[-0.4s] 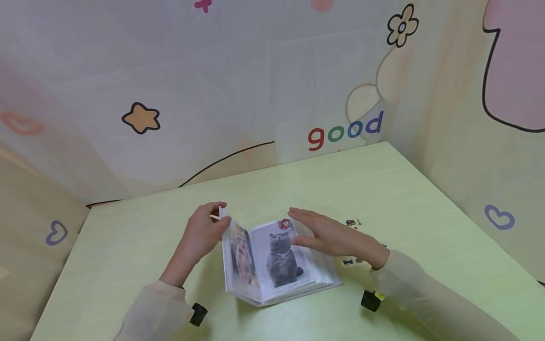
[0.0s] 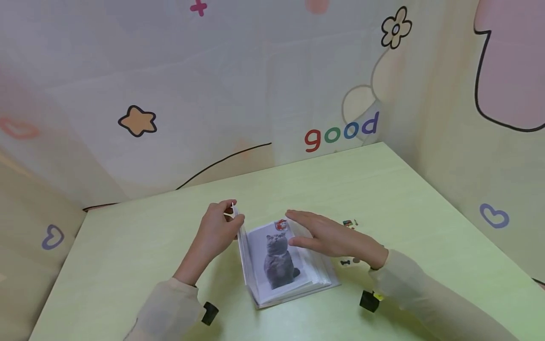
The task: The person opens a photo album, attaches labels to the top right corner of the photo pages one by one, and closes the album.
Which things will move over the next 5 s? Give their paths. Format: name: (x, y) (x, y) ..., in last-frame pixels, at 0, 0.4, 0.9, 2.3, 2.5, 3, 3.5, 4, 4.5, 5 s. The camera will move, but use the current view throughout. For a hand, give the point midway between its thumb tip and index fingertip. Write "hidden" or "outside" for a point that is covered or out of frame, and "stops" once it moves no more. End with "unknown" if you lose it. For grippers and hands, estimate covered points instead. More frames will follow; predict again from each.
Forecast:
white photo album: (279, 260) (283, 259) (287, 257) stops
left hand: (245, 207) (259, 203) (273, 211) (293, 258) (295, 259) (294, 260) (295, 261) (295, 260) (277, 242) (232, 228)

